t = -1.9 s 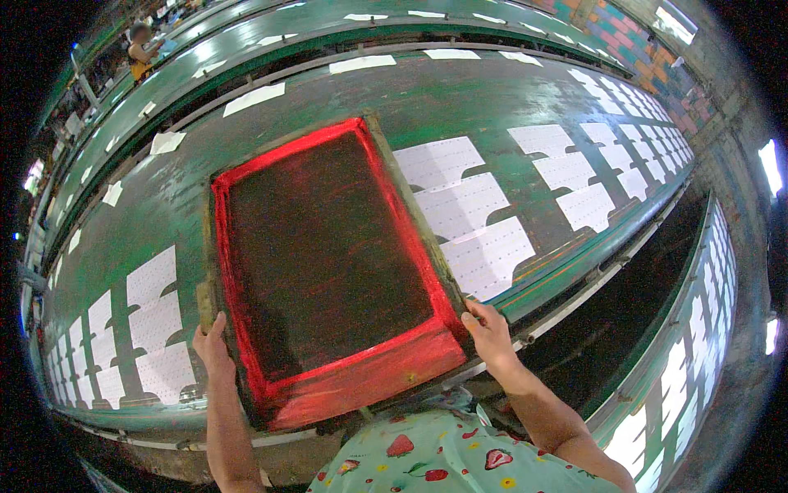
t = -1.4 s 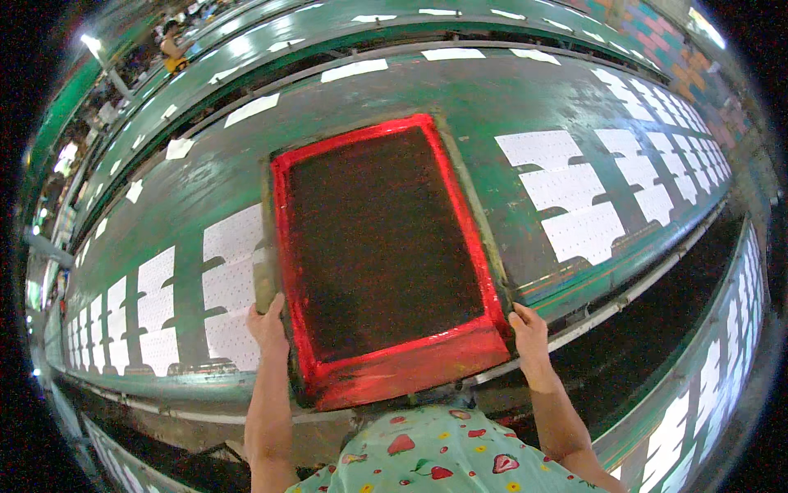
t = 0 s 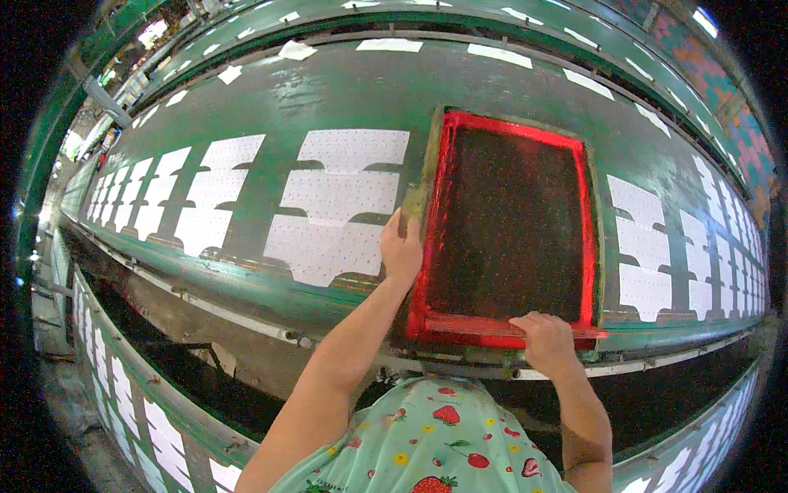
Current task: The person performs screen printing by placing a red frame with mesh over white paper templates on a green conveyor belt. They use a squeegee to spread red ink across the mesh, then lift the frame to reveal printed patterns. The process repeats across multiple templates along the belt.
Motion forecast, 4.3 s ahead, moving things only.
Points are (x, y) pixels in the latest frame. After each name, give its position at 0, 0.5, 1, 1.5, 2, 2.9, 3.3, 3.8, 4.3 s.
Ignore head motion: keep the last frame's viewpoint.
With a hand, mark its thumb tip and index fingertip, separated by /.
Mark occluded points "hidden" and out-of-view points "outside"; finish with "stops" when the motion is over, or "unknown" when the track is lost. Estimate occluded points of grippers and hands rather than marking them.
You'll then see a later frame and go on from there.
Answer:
red-edged mesh printing frame: (508, 230) (506, 223) (507, 223) (503, 220) (508, 231) (514, 244) (503, 236) (519, 236) (533, 228)
red ink-stained squeegee: (511, 330) (507, 317) (520, 173) (520, 134) (524, 185) (511, 349) (521, 346) (497, 349) (517, 350)
left hand: (414, 219)/(403, 209) (417, 223)/(404, 211) (406, 229)/(396, 217) (396, 235)/(389, 224) (393, 225)/(391, 217) (417, 229)/(396, 222) (405, 220)/(385, 223) stops
right hand: (527, 339)/(515, 325) (525, 324)/(512, 305) (524, 177)/(515, 168) (525, 137)/(514, 128) (530, 189)/(522, 183) (493, 370)/(505, 344) (578, 345)/(588, 329) (578, 335)/(579, 327) (600, 332)/(601, 321)

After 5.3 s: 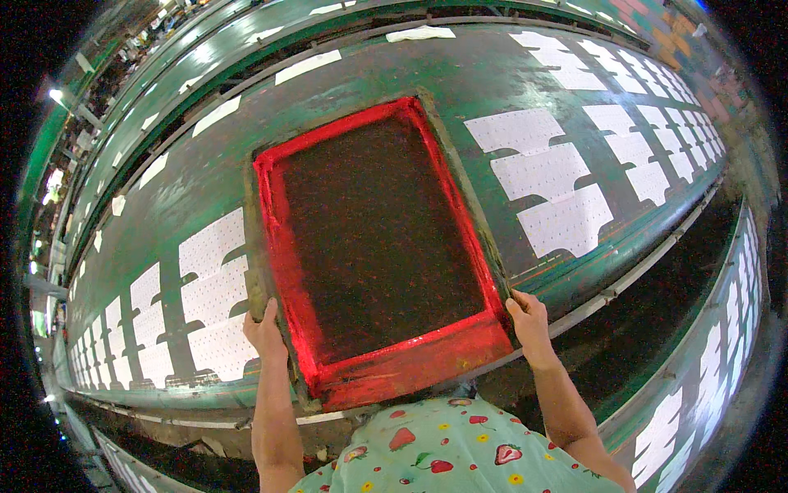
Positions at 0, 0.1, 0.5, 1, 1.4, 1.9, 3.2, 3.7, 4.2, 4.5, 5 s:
red-edged mesh printing frame: (372, 246) (378, 247) (381, 249) (362, 251) (361, 256) (356, 248) (356, 252) (364, 249) (377, 248) (381, 250) (381, 242)
red ink-stained squeegee: (416, 365) (420, 364) (416, 367) (412, 347) (416, 361) (373, 226) (389, 255) (416, 352) (410, 366) (414, 358) (419, 365)
left hand: (271, 299)/(266, 297) (274, 299)/(269, 297) (281, 297)/(274, 297) (276, 290)/(270, 284) (279, 290)/(270, 280) (271, 299)/(266, 289) (269, 296)/(266, 287) (290, 284)/(269, 281) (282, 289)/(265, 292) (278, 292)/(264, 298) (275, 300)/(269, 297)
right hand: (509, 302)/(512, 292) (511, 301)/(514, 291) (457, 369)/(442, 346) (426, 354)/(407, 343) (427, 365)/(405, 352) (382, 227)/(364, 222) (400, 255)/(382, 253) (422, 362)/(406, 345) (479, 351)/(474, 333) (516, 301)/(514, 288) (509, 305)/(509, 298)

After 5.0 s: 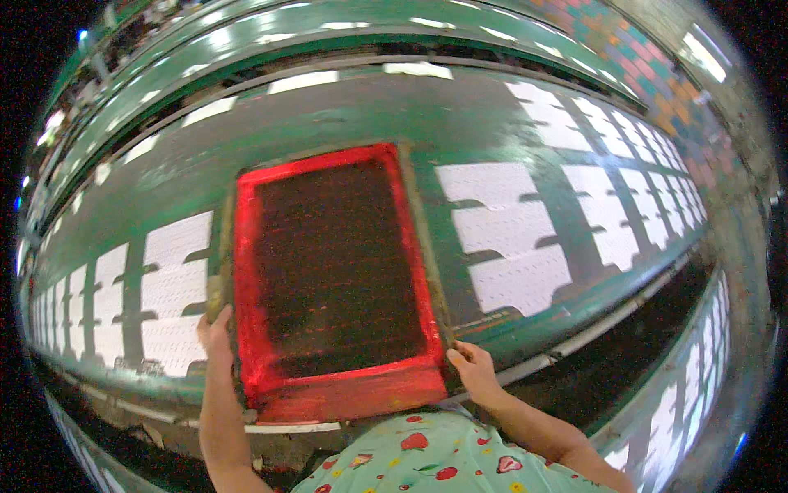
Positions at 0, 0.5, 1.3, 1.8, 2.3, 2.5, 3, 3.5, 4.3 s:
red-edged mesh printing frame: (332, 274) (393, 260) (512, 240) (507, 244) (509, 247) (511, 252) (512, 249) (500, 236) (503, 240)
red ink-stained squeegee: (352, 397) (417, 380) (533, 341) (547, 337) (546, 328) (548, 336) (524, 258) (485, 163) (495, 182)
left hand: (227, 308)/(222, 304) (259, 290)/(252, 283) (419, 273)/(404, 269) (430, 268)/(413, 271) (425, 261)/(402, 259) (426, 262)/(405, 259) (424, 268)/(407, 265) (419, 277)/(402, 279) (419, 275)/(402, 276)
right hand: (448, 354)/(451, 346) (502, 323)/(504, 314) (581, 298)/(579, 292) (559, 344)/(551, 329) (558, 330)/(542, 323) (556, 338)/(542, 329) (528, 261)/(517, 250) (490, 165)/(477, 158) (499, 185)/(492, 182)

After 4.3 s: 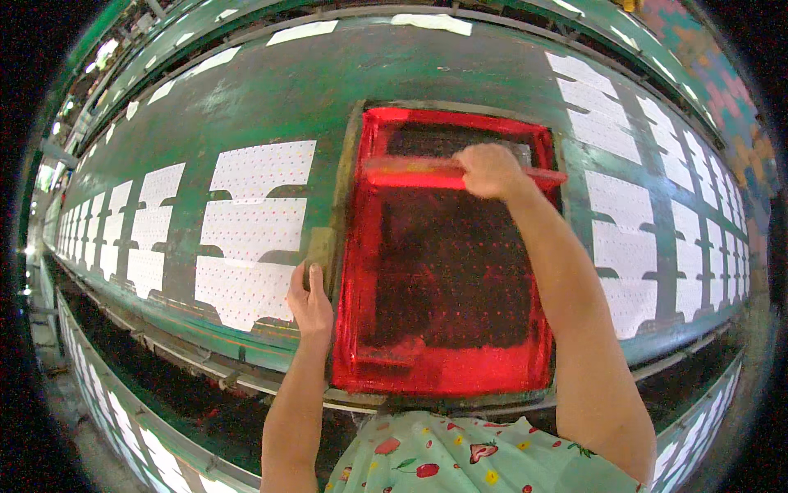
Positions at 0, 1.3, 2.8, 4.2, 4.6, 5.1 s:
red-edged mesh printing frame: (449, 249) (447, 246) (554, 256) (623, 261) (628, 274) (626, 270)
red ink-stained squeegee: (465, 170) (455, 390) (536, 382) (623, 359) (622, 362) (629, 282)
left hand: (315, 266)/(309, 260) (325, 251)/(307, 251) (408, 256)/(391, 248) (564, 273)/(541, 275) (568, 270)/(553, 256) (553, 277)/(542, 262)
right hand: (468, 175)/(463, 169) (532, 372)/(540, 356) (615, 335)/(618, 318) (631, 362)/(626, 351) (629, 367)/(624, 353) (633, 286)/(629, 272)

